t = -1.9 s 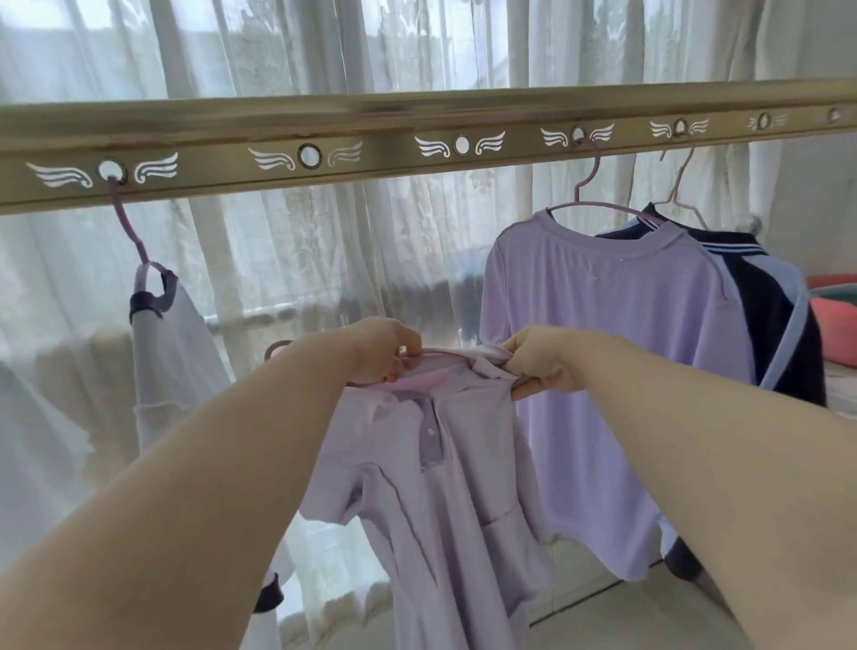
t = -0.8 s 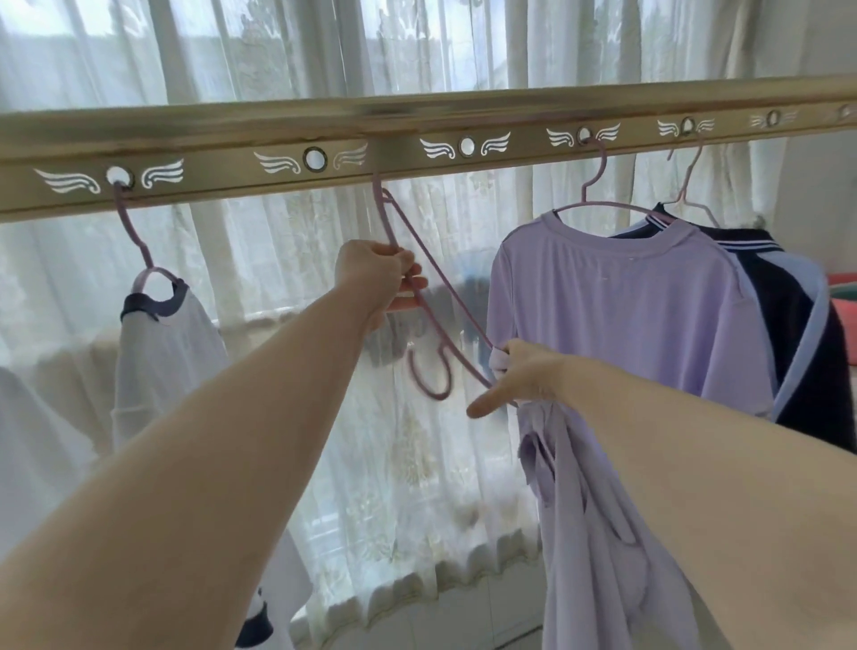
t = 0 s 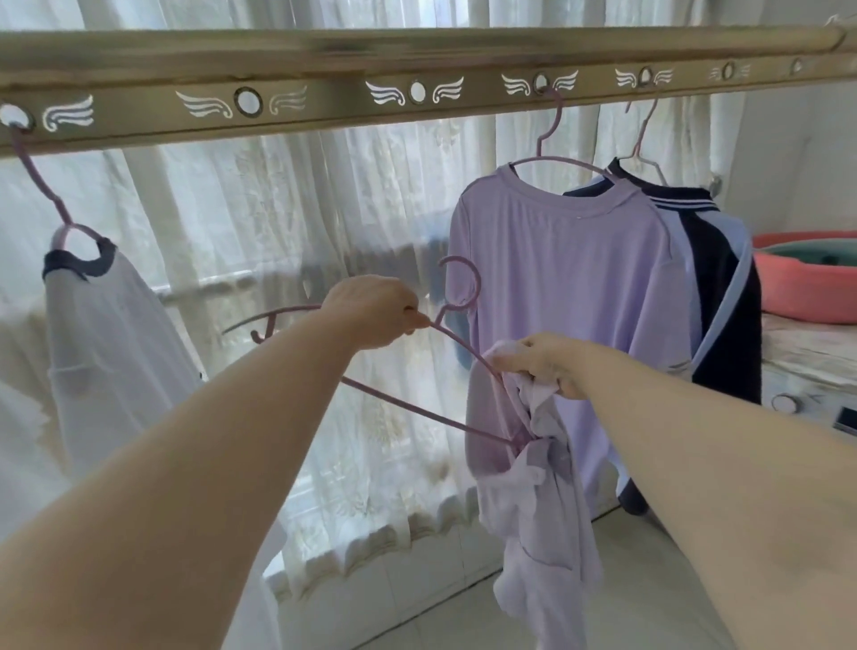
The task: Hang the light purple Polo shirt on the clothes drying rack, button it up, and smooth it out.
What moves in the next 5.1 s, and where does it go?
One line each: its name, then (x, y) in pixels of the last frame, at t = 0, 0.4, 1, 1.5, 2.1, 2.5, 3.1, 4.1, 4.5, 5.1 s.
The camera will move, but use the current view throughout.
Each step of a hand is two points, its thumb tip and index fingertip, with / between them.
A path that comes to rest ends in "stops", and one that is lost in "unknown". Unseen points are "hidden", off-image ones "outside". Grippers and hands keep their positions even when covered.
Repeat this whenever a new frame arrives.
light purple polo shirt: (538, 509) (554, 502) (518, 448) (502, 410) (501, 435) (528, 442) (506, 445) (533, 427) (528, 450) (502, 424)
pink plastic hanger: (408, 355) (404, 324) (445, 299) (442, 235) (500, 259) (527, 257) (552, 267) (563, 256) (559, 277) (518, 264)
left hand: (430, 311)/(408, 327) (390, 289)/(384, 310) (437, 282)/(444, 296) (407, 305)/(404, 343) (373, 336)/(368, 336) (386, 337)/(395, 342) (377, 321)/(387, 324) (429, 371)/(419, 359) (408, 344)/(413, 336) (448, 287)/(446, 287)
right hand: (487, 365)/(498, 370) (527, 332)/(517, 342) (450, 288)/(475, 280) (451, 225)/(470, 238) (507, 263)/(511, 263) (515, 256)/(551, 269) (541, 275)/(561, 290) (554, 255)/(587, 265) (556, 278)/(572, 282) (507, 263)/(517, 271)

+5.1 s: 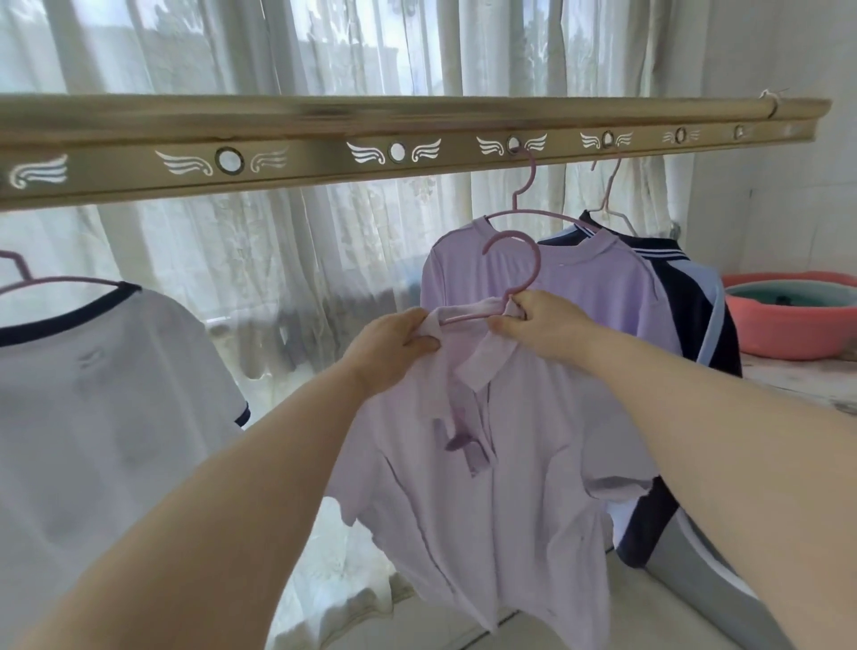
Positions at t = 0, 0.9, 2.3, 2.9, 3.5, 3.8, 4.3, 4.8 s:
light purple polo shirt: (489, 482) (455, 504) (441, 374) (441, 361) (447, 391) (431, 409) (411, 409) (408, 404)
pink plastic hanger: (498, 315) (368, 307) (408, 212) (421, 207) (408, 226) stops
left hand: (430, 339)/(428, 338) (307, 327)/(314, 337) (378, 233)/(379, 240) (395, 224)/(399, 229) (385, 252)/(388, 244) (388, 276)/(373, 265) (368, 292)/(389, 296) (394, 291)/(401, 285)
right hand: (488, 316)/(497, 323) (617, 341)/(599, 320) (430, 204)/(434, 216) (429, 201)/(436, 209) (401, 217)/(429, 198) (411, 336)/(436, 306) (410, 289)/(430, 297) (404, 287)/(412, 277)

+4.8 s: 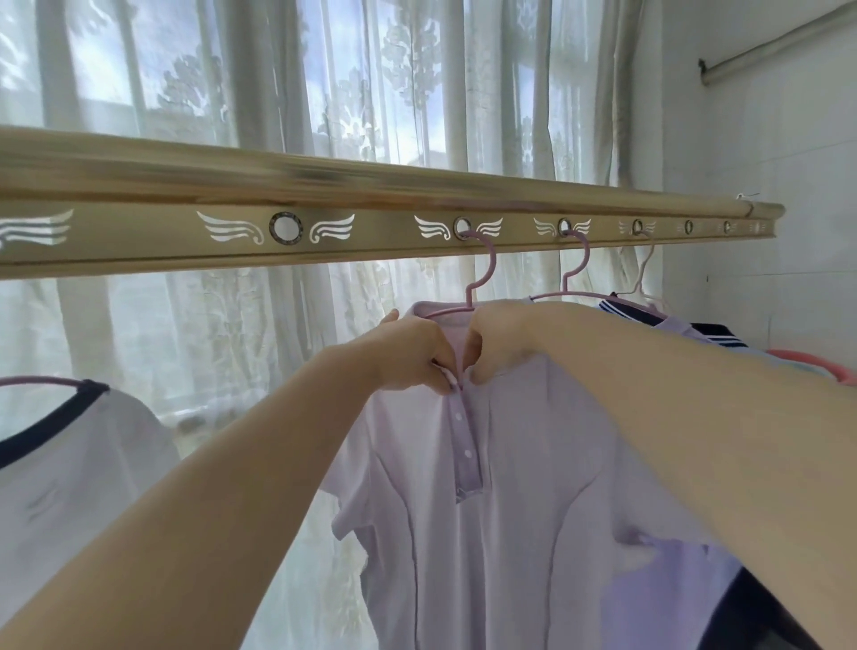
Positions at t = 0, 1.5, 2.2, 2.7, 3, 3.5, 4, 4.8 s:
light purple polo shirt: (482, 536) (509, 535) (500, 542) (493, 546) (500, 544) (492, 546) (492, 545) (484, 527)
left hand: (453, 384)/(458, 376) (482, 389)/(468, 379) (477, 371)/(459, 366) (472, 372)/(439, 389) (474, 375)/(449, 388) (487, 368)/(465, 379) (471, 371)/(460, 377) (414, 296)/(403, 311)
right hand: (469, 380)/(471, 367) (476, 387)/(463, 352) (472, 353)/(479, 360) (473, 364)/(475, 367) (472, 364)/(472, 363) (476, 377)/(479, 375) (466, 374)/(473, 380) (516, 331)/(548, 339)

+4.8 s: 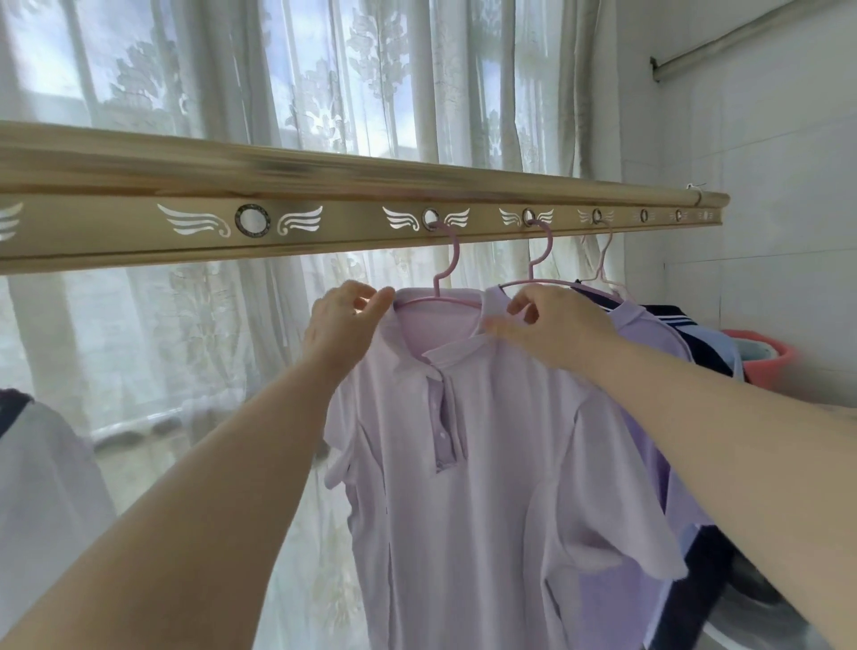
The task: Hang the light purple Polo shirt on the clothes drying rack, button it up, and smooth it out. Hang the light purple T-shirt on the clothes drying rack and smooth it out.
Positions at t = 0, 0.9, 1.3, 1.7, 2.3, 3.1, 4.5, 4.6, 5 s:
light purple polo shirt: (462, 503) (457, 505) (465, 503) (501, 497) (581, 518) (440, 514) (554, 331) stops
light purple T-shirt: (656, 496) (656, 496) (656, 496) (656, 496) (656, 496) (656, 496) (674, 432) (677, 430) (662, 430)
left hand: (385, 288)/(375, 303) (370, 328)/(390, 338) (341, 323)/(342, 328) (486, 460)/(487, 463) (634, 507)/(621, 485) (361, 372)/(357, 372) (582, 308)/(568, 323) (588, 296)/(581, 310) (593, 283)/(585, 295)
right hand: (485, 316)/(514, 323) (482, 346)/(481, 334) (570, 313)/(555, 293) (621, 437)/(624, 427) (769, 533)/(713, 525) (495, 373)/(520, 387) (645, 304)/(647, 312) (639, 315)/(648, 325) (621, 320)/(616, 338)

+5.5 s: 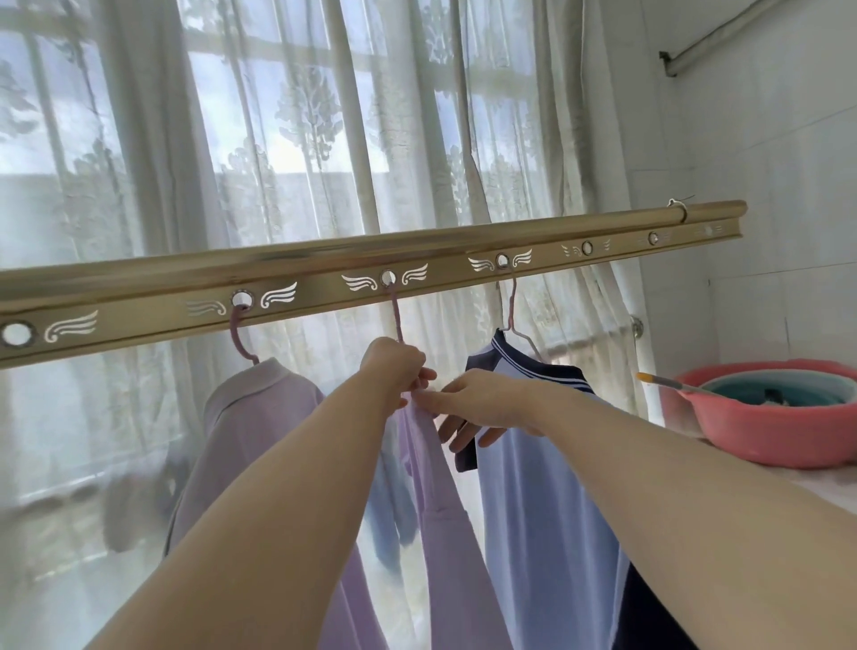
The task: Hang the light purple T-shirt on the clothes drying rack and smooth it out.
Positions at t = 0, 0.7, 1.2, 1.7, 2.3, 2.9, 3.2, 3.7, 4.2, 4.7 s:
light purple T-shirt: (449, 536) (412, 555) (469, 618) (527, 587) (533, 554) (494, 590) (483, 585) (506, 594) (535, 640) outside
pink plastic hanger: (400, 338) (389, 372) (428, 424) (468, 395) (463, 388) (449, 415) (413, 424) (410, 401) (459, 405) (428, 456)
left hand: (418, 361)/(427, 366) (394, 388)/(402, 392) (440, 433)/(412, 441) (467, 397)/(463, 405) (456, 388)/(458, 396) (443, 420)/(443, 431) (415, 434)/(412, 446) (409, 417)/(414, 418) (470, 411)/(478, 399) (464, 437)/(460, 447)
right hand: (412, 390)/(424, 423) (470, 413)/(458, 419) (494, 425)/(497, 433) (565, 425)/(577, 438) (489, 383)/(509, 408) (555, 436)/(564, 426) (594, 419)/(592, 430) (526, 421)/(524, 425) (552, 461)/(553, 462) (549, 500)/(571, 491)

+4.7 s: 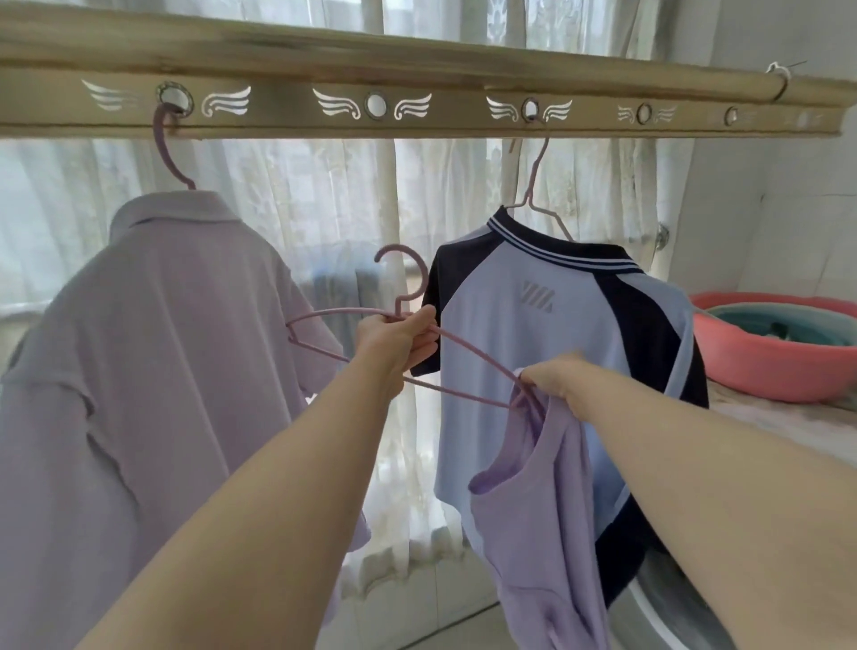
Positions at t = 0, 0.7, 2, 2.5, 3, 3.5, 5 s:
light purple T-shirt: (542, 529) (530, 488) (557, 466) (548, 479) (546, 465) (489, 454) (479, 343)
pink plastic hanger: (402, 328) (429, 332) (582, 255) (562, 304) (538, 293) (469, 265) (477, 156)
left hand: (434, 311)/(429, 321) (462, 306)/(472, 320) (444, 344)/(437, 343) (384, 374)/(383, 374) (424, 295)/(438, 294) (382, 278)/(388, 286) (428, 250)/(421, 253)
right hand: (510, 385)/(537, 381) (490, 325)/(524, 340) (583, 254)/(598, 289) (575, 299)/(596, 324) (548, 292)/(557, 316) (624, 331)/(638, 341) (492, 181)/(485, 187)

